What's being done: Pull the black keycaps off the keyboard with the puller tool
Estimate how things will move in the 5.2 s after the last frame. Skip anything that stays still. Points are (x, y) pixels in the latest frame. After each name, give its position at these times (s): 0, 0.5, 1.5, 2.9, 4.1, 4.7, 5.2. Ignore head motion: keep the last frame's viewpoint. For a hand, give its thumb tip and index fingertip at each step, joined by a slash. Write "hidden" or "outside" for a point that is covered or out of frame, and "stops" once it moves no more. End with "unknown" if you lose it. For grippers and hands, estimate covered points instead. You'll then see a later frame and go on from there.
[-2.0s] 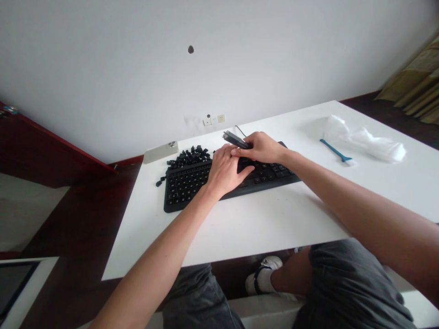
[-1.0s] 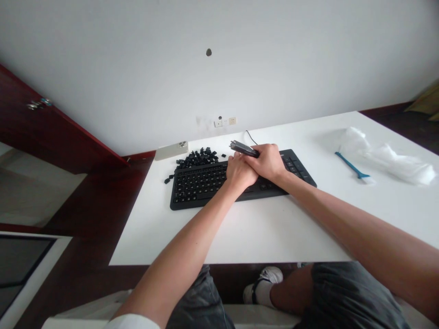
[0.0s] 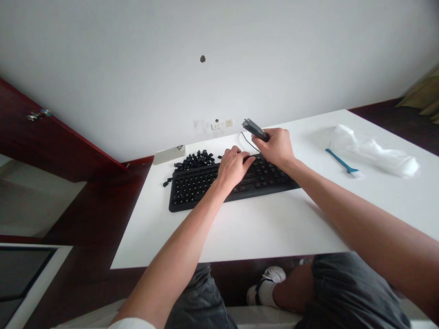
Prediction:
dark keycap puller tool: (256, 130) (279, 115) (257, 133) (249, 148) (242, 149) (241, 150) (234, 158)
left hand: (253, 156)/(250, 157) (210, 149)/(209, 150) (230, 152)/(228, 156) (248, 171)/(248, 170) (247, 170)/(243, 171) (256, 172)/(254, 163) (248, 170)/(249, 169)
right hand: (255, 139)/(265, 146) (269, 131)/(281, 137) (252, 146)/(261, 155) (252, 161)/(263, 169) (243, 159)/(252, 165) (236, 156)/(249, 164) (236, 161)/(243, 167)

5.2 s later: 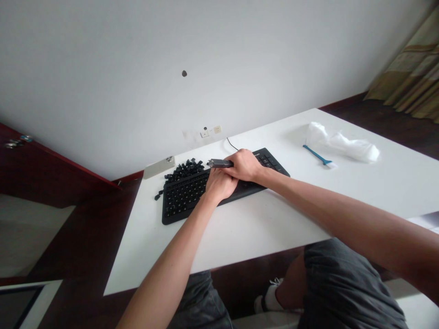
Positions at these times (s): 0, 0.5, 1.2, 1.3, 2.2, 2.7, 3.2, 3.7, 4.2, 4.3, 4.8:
dark keycap puller tool: (221, 164) (218, 167) (234, 145) (234, 146) (228, 154) (227, 158) (226, 162) (229, 166) stops
left hand: (236, 173)/(237, 172) (237, 170)/(238, 164) (204, 164)/(205, 161) (204, 164)/(205, 161) (229, 176)/(229, 175) (228, 176)/(228, 176) (228, 175)/(228, 175) (228, 176)/(225, 179) (225, 174)/(219, 181) (225, 174)/(219, 181) (224, 174)/(229, 178)
right hand: (223, 166)/(231, 171) (217, 162)/(226, 169) (230, 151)/(244, 156) (231, 151)/(244, 156) (225, 162)/(242, 163) (226, 165)/(241, 166) (232, 165)/(231, 168) stops

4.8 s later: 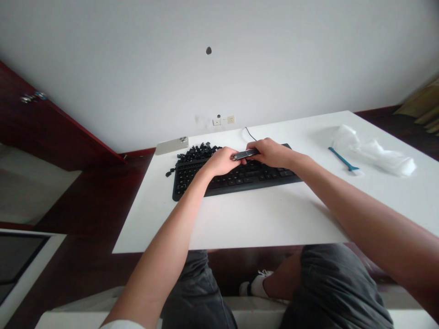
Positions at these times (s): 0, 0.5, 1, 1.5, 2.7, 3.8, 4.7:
dark keycap puller tool: (245, 154) (248, 154) (244, 157) (242, 158) (257, 155) (257, 167) (256, 174)
left hand: (240, 162)/(244, 167) (240, 167)/(236, 167) (237, 168)/(231, 167) (237, 169)/(231, 167) (232, 171)/(232, 168) (238, 166)/(239, 166) (246, 165)/(251, 160)
right hand: (251, 157)/(251, 159) (252, 158)/(251, 158) (251, 157)/(243, 157) (247, 158)/(243, 160) (236, 159)/(240, 166) (260, 168)/(254, 172) (253, 168)/(250, 174)

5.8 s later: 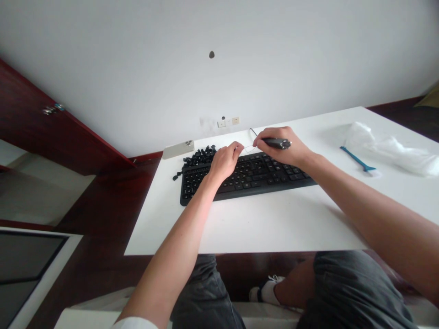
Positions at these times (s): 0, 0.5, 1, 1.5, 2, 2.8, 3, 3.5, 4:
dark keycap puller tool: (276, 143) (272, 150) (272, 149) (268, 158) (263, 161) (263, 164) (258, 152) (260, 153) (255, 157)
black keycap: (237, 149) (224, 153) hidden hidden hidden hidden hidden hidden hidden
left hand: (242, 147)/(243, 150) (224, 152)/(227, 153) (250, 163)/(250, 166) (244, 167)/(252, 169) (247, 168)/(251, 170) (247, 169)/(252, 171) (248, 170)/(252, 171) (258, 176)/(250, 168) (259, 192)/(251, 171)
right hand: (259, 143)/(255, 148) (256, 155)/(257, 159) (259, 155)/(262, 159) (268, 158)/(259, 162) (264, 159)/(253, 163) (270, 162)/(259, 166) (261, 157)/(256, 156) (261, 159)/(262, 161) (263, 158)/(259, 162)

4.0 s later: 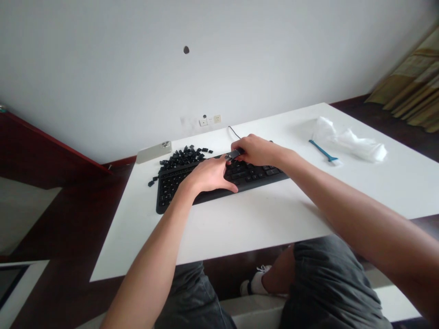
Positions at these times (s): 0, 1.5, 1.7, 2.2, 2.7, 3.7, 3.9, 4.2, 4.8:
dark keycap puller tool: (233, 155) (244, 176) (249, 172) (250, 178) (250, 180) (278, 164) (279, 161) (274, 165) (263, 166)
left hand: (238, 191)/(230, 170) (236, 178)/(229, 169) (234, 176)/(230, 168) (236, 166)/(243, 153) (236, 166)/(244, 153) (241, 159)/(244, 161) (220, 152)/(226, 153) (196, 149)/(202, 149) (221, 156)/(222, 159)
right hand: (240, 156)/(237, 160) (229, 176)/(231, 176) (228, 169)/(230, 169) (233, 171)/(233, 174) (232, 174)/(234, 177) (263, 152)/(259, 152) (265, 150)/(262, 149) (259, 154)/(255, 154) (245, 157)/(245, 157)

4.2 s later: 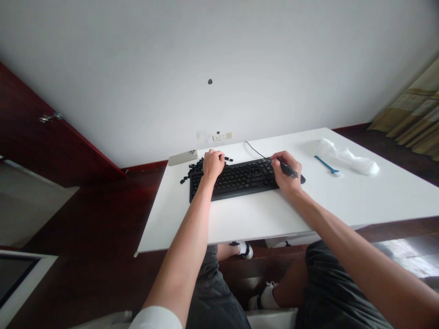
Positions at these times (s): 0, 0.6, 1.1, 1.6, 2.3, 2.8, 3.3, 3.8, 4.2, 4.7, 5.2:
dark keycap puller tool: (287, 170) (279, 171) (278, 171) (274, 164) (266, 158) (266, 157) (267, 165) (267, 176) (267, 189) (267, 190) (272, 203)
left hand: (221, 156)/(224, 157) (242, 162)/(243, 165) (230, 162)/(230, 164) (241, 176)/(248, 175) (242, 180)/(248, 176) (241, 180)/(248, 177) (241, 179)/(246, 175) (246, 181)/(246, 178) (252, 182)/(253, 173) (251, 181)/(258, 170) (253, 182)/(260, 171)
right hand: (275, 161)/(272, 161) (265, 163)/(264, 163) (263, 163)/(263, 163) (255, 163)/(257, 163) (252, 165)/(250, 165) (251, 166)/(250, 166) (252, 173)/(248, 174) (249, 177)/(254, 182) (251, 181)/(254, 186) (252, 181)/(254, 187) (256, 187)/(259, 194)

